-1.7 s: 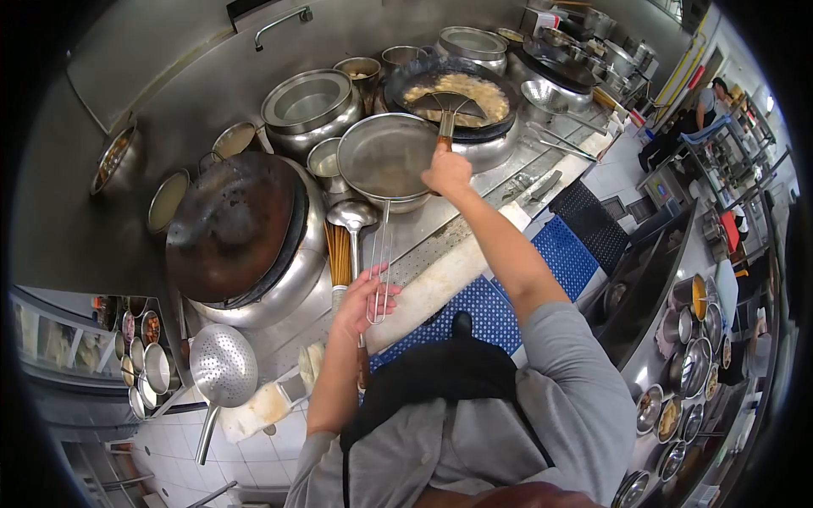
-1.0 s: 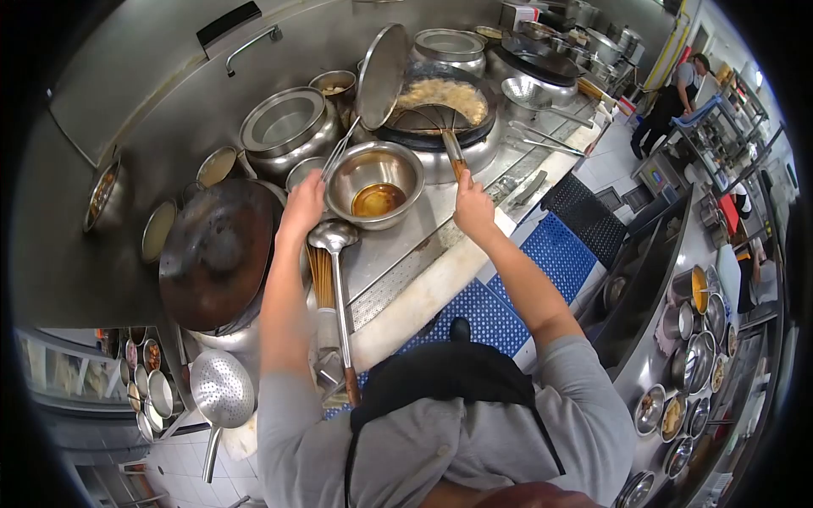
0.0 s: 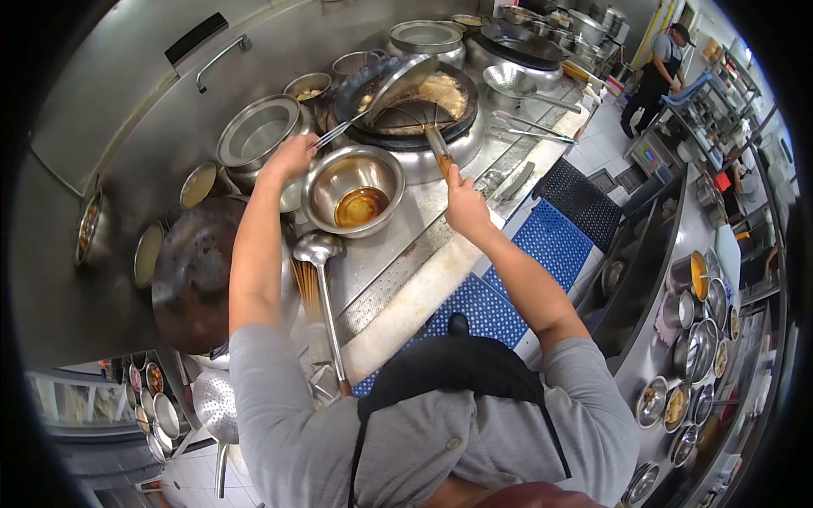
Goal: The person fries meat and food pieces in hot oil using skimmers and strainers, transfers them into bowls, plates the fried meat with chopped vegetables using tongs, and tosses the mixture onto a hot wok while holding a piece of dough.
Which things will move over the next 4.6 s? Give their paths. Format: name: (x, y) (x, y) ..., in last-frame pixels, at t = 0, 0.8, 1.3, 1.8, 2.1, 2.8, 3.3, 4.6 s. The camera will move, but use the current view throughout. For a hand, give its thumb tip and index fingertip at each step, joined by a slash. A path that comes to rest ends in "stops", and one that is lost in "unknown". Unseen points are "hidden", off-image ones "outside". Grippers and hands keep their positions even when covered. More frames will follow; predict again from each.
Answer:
mesh strainer with wire handle: (399, 88) (376, 105) (381, 102) (374, 111) (376, 113) (348, 151) (341, 174) (338, 184)
skimmer with wooden handle: (419, 121) (415, 93) (393, 96) (391, 77) (402, 58) (452, 44) (437, 70) (396, 52)
left hand: (314, 148)/(317, 145) (372, 167)/(372, 171) (394, 165)/(396, 165) (377, 191)/(382, 190) (384, 209)/(391, 207) (356, 269)/(363, 264) (356, 300)/(362, 295) (347, 315)/(357, 310)
right hand: (453, 208)/(460, 167) (415, 184)/(437, 158) (395, 199)/(416, 164) (441, 182)/(445, 148) (452, 164)/(460, 134) (493, 122)/(495, 97) (460, 103)/(456, 104) (461, 97)/(455, 76)

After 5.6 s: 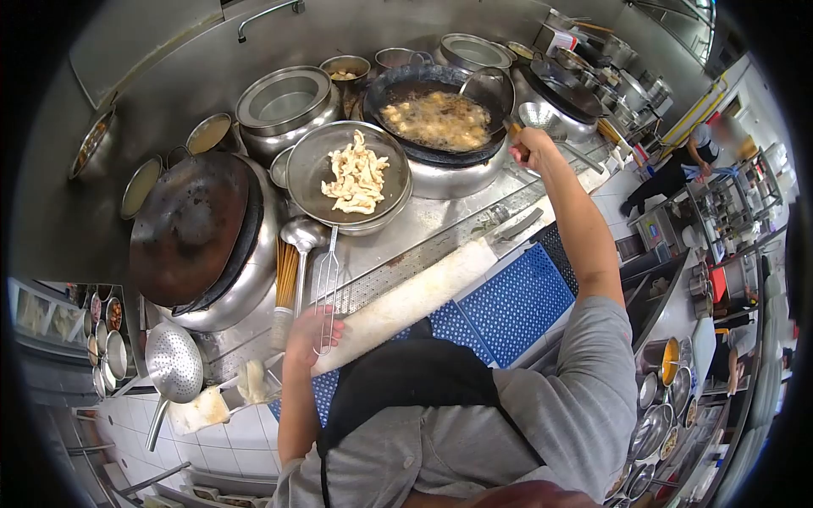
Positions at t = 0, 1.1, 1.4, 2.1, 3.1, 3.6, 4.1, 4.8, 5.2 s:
mesh strainer with wire handle: (347, 177) (346, 177) (347, 176) (345, 177) (346, 176) (346, 176) (347, 177) (341, 166) (376, 93)
skimmer with wooden handle: (489, 98) (448, 102) (488, 101) (462, 125) (427, 110) (439, 110) (419, 111) (459, 121) (502, 113)
left hand: (324, 315)/(330, 310) (321, 314)/(330, 311) (323, 316)/(331, 311) (322, 317)/(330, 312) (322, 319)/(329, 313) (323, 318)/(329, 313) (325, 320)/(331, 315) (336, 308)/(342, 300) (361, 203)/(364, 199)
right hand: (514, 140)/(513, 140) (491, 131)/(483, 135) (521, 136)/(517, 139) (510, 144)/(505, 150) (460, 139)/(455, 143) (467, 148)/(465, 151) (450, 137)/(444, 141) (509, 161)/(498, 162) (542, 160)/(535, 163)

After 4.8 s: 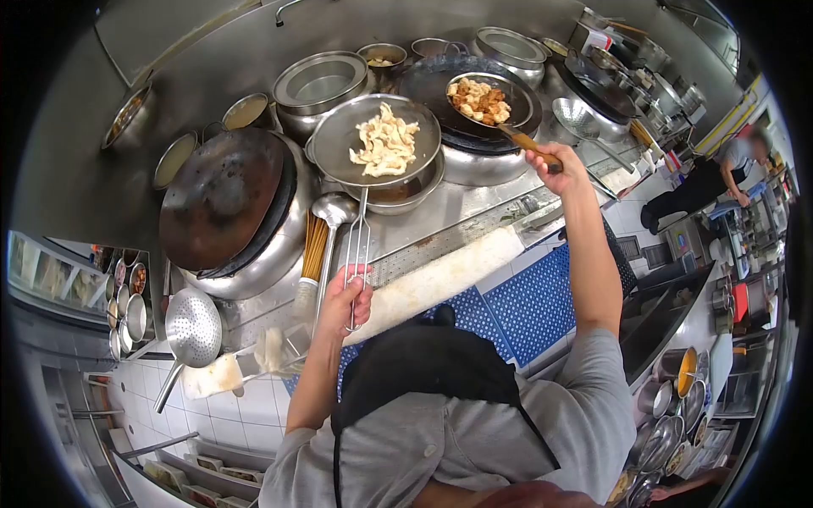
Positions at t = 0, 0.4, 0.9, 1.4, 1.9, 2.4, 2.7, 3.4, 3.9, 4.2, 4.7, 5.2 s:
mesh strainer with wire handle: (375, 144) (410, 77) (434, 48) (374, 130) (376, 159) (387, 158) stops
skimmer with wooden handle: (490, 105) (529, 99) (521, 107) (468, 97) (409, 126) (430, 96) (444, 83) (370, 47) (445, 41) (524, 69) (486, 97) (460, 88)
left hand: (360, 277)/(366, 270) (392, 177)/(395, 174) (391, 139)/(390, 126) (361, 258)/(365, 246) (361, 290)/(366, 278) (361, 282)/(370, 272) (357, 279)/(369, 271) (350, 307)/(352, 296) (349, 307)/(350, 289) (347, 315)/(345, 295) (337, 329)/(337, 314) (335, 331)/(336, 315)
right hand: (539, 146)/(528, 148) (570, 147)/(564, 150) (562, 164)/(556, 163) (512, 198)/(506, 180) (465, 243)/(471, 213) (480, 220)/(489, 191) (488, 182)/(490, 161) (389, 58)/(392, 42) (488, 113)/(492, 89) (522, 132)/(532, 116) (494, 116)/(492, 116) (491, 145)/(495, 128)

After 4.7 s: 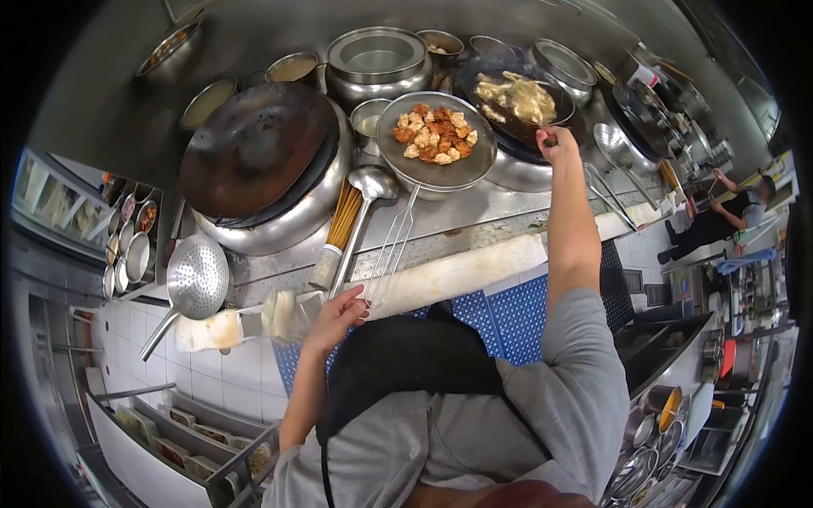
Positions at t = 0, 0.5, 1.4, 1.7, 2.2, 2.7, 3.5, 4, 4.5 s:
skimmer with wooden handle: (536, 107) (516, 92) (533, 90) (530, 104) (533, 115) (529, 125) stops
left hand: (362, 304)/(362, 289) (359, 305)/(360, 289) (356, 310)/(360, 295) (352, 311)/(354, 294) (361, 297)/(363, 283) (393, 264)/(385, 279) (556, 297)/(560, 278) (548, 317)/(553, 312) (516, 364)/(510, 356)
right hand: (546, 127)/(545, 127) (543, 154)/(548, 139) (543, 178)/(551, 157) (524, 177)/(536, 155) (536, 193)/(545, 171) (555, 251)/(548, 253) (559, 259)/(564, 247) (540, 307)/(542, 306) (555, 446)/(546, 453)

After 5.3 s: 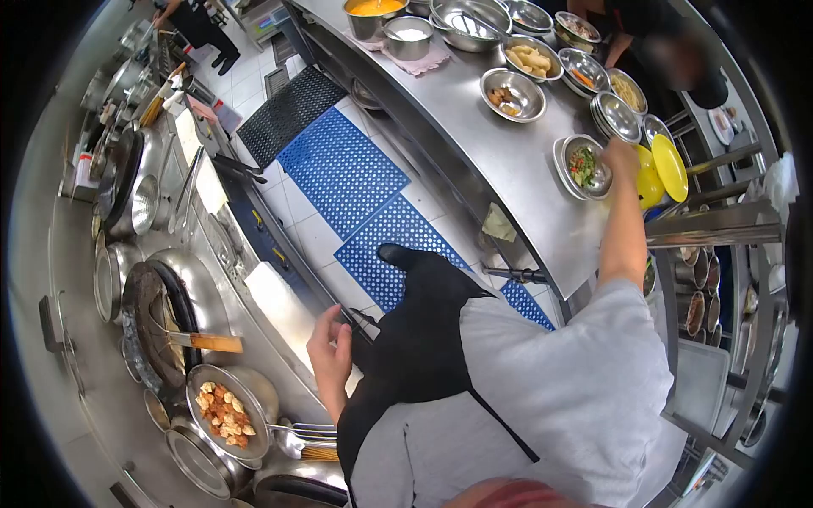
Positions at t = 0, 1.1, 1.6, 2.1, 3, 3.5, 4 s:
small steel bowl of chopped vegetables: (586, 166) (314, 363) (320, 455) (315, 461) (279, 304) (260, 262) (274, 411)
metal tongs: (471, 24) (471, 24) (471, 24) (471, 24) (471, 24) (364, 96) (213, 275)
left hand: (345, 327)/(337, 309) (326, 406)/(330, 399) (343, 478)/(341, 474) (331, 479)/(331, 476) (274, 341)/(277, 336) (253, 300)/(256, 293) (294, 446)/(293, 440)
right hand: (610, 153)/(613, 150) (287, 349)/(282, 347) (259, 429)/(255, 425) (233, 427)/(228, 426) (360, 96)/(367, 92) (498, 23)/(507, 20) (229, 264)/(200, 259)

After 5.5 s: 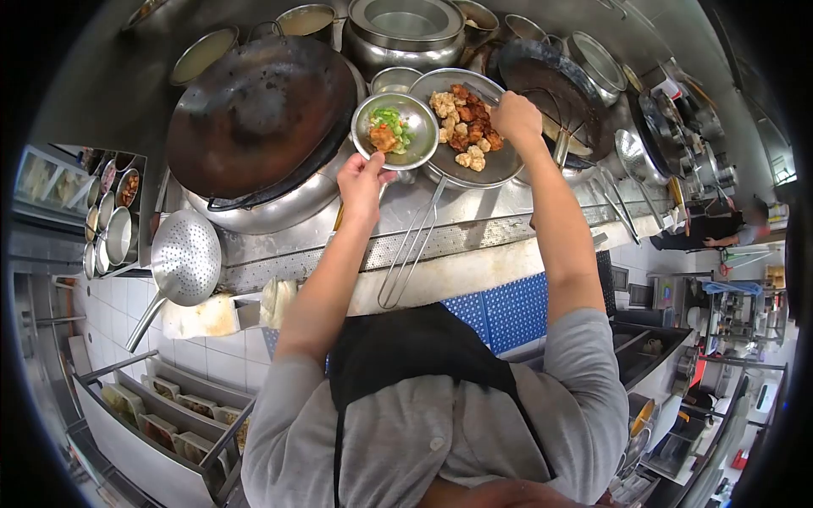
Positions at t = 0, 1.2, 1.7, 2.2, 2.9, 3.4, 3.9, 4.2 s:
small steel bowl of chopped vegetables: (395, 131) (389, 139) (414, 128) (386, 134) (414, 135) (405, 133) (420, 127) (402, 134)
metal tongs: (486, 103) (513, 122) (475, 141) (481, 153) (506, 99) (500, 92) (511, 95) (484, 108)
left hand: (379, 153)/(379, 162) (371, 161)/(372, 169) (398, 147)/(400, 152) (369, 155)/(369, 159) (395, 155)/(397, 157) (387, 153)/(386, 161) (398, 147)/(398, 153) (380, 156)/(380, 163)
right hand: (496, 111)/(507, 107) (512, 144)/(512, 142) (493, 151)/(500, 133) (502, 162)/(505, 158) (526, 112)/(535, 106) (527, 96)/(528, 91) (525, 108)/(533, 98) (503, 117)/(503, 116)

